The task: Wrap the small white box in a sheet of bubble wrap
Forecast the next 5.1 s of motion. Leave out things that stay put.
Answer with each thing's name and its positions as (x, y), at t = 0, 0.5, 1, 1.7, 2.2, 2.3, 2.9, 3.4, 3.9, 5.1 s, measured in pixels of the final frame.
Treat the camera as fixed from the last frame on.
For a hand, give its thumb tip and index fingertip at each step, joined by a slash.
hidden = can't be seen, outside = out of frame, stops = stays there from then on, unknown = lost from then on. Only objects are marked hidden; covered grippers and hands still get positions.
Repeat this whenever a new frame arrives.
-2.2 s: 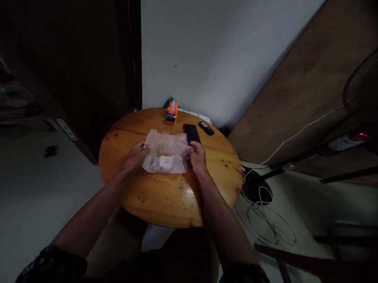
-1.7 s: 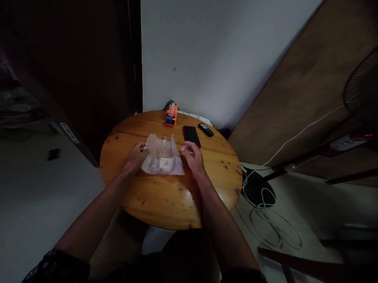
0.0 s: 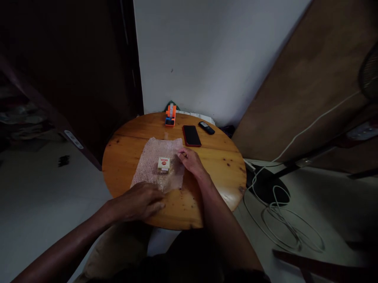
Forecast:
small white box: (164, 165) (164, 165) (164, 165) (164, 165) (166, 164) (167, 162) (205, 157) (206, 158) (206, 158) (172, 155)
left hand: (163, 205)/(160, 209) (163, 176)/(164, 157) (168, 191)/(165, 157) (170, 192)/(164, 155) (171, 192)/(166, 156) (171, 192)/(166, 155) (171, 192)/(171, 165) (171, 191)/(173, 169) (168, 190)/(170, 167) (180, 187)/(180, 163)
right hand: (179, 154)/(176, 154) (179, 158)/(176, 154) (180, 158)/(179, 153) (173, 170)/(175, 159) (169, 172)/(170, 158) (168, 169)/(168, 158) (205, 163)/(214, 154) (156, 161)/(158, 162) (176, 159)/(178, 154) (169, 153)/(171, 151)

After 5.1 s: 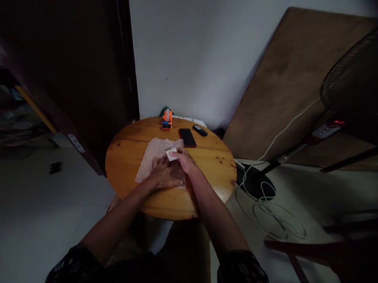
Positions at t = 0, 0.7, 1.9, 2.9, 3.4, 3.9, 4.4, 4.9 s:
bubble wrap sheet: (160, 161) (164, 163) (164, 163) (163, 146) (166, 148) (168, 151) (165, 150) (165, 148)
small white box: (172, 154) (166, 158) (165, 158) (166, 156) (165, 157) (166, 158) (166, 160) (163, 162)
left hand: (180, 183)/(179, 162) (160, 175)/(159, 154) (157, 172)/(157, 154) (158, 155)/(157, 157) (160, 155)/(162, 149) (163, 157)/(161, 158) (164, 157)/(162, 158) (164, 156)/(163, 155)
right hand: (169, 152)/(171, 151) (168, 164)/(166, 151) (168, 166)/(165, 152) (180, 150)/(173, 147) (173, 154)/(174, 157) (171, 156)/(173, 158) (173, 154)/(175, 157) (166, 161)/(163, 158)

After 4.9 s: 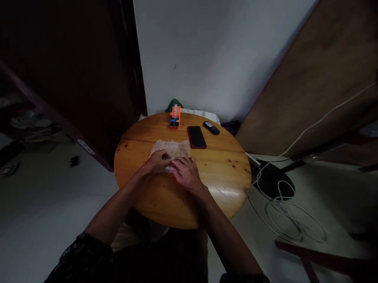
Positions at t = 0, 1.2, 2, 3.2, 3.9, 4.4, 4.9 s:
left hand: (170, 161)/(170, 159) (158, 161)/(159, 161) (169, 167)/(169, 168) (173, 167)/(173, 165) (170, 164)/(173, 160) (173, 166)/(172, 146) (172, 167)/(178, 156)
right hand: (172, 167)/(169, 163) (169, 168)/(165, 163) (188, 166)/(195, 158) (176, 158)/(174, 152) (172, 171)/(170, 151) (183, 156)/(181, 146) (180, 156)/(172, 147)

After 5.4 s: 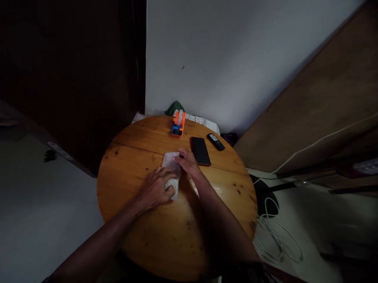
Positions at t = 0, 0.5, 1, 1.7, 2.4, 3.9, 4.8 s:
bubble wrap sheet: (171, 175) (172, 173) (170, 171) (170, 177) (165, 191) (168, 184) (166, 186)
left hand: (169, 188)/(177, 177) (168, 187)/(177, 177) (170, 187)/(177, 181) (167, 184)/(166, 177) (160, 197)/(168, 185) (168, 187)/(166, 165) (165, 180)/(164, 164)
right hand: (173, 157)/(174, 149) (174, 158)/(174, 148) (172, 157)/(172, 148) (173, 170)/(173, 151) (172, 199)/(168, 182) (172, 173)/(174, 162) (173, 187)/(164, 179)

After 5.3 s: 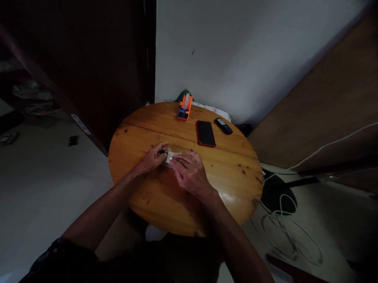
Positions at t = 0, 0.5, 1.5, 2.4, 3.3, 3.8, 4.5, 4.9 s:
right hand: (175, 168)/(165, 164) (188, 157)/(190, 145) (177, 156)/(180, 138) (176, 150)/(171, 143) (176, 160)/(167, 160) (181, 154)/(169, 149) (175, 157)/(173, 145) (181, 147)/(179, 146)

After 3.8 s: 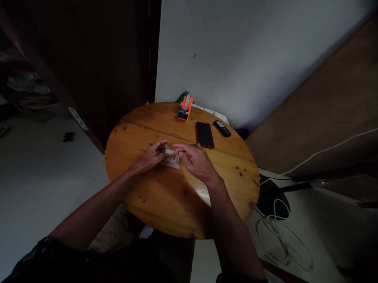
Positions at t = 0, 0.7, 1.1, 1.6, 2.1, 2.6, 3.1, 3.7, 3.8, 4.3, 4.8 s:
left hand: (170, 154)/(169, 143) (168, 153)/(166, 140) (168, 155)/(166, 146) (167, 155)/(167, 147) (167, 155)/(168, 151) (167, 153)/(167, 151) (167, 153)/(168, 148) (167, 153)/(169, 152) stops
right hand: (181, 153)/(169, 147) (174, 156)/(173, 144) (181, 146)/(179, 145) (179, 142)/(183, 152) (175, 140)/(175, 142) (174, 155)/(172, 156) (173, 157)/(169, 159) (187, 150)/(182, 152) (186, 152)/(182, 152) (174, 162)/(172, 154) (177, 158)/(175, 153)

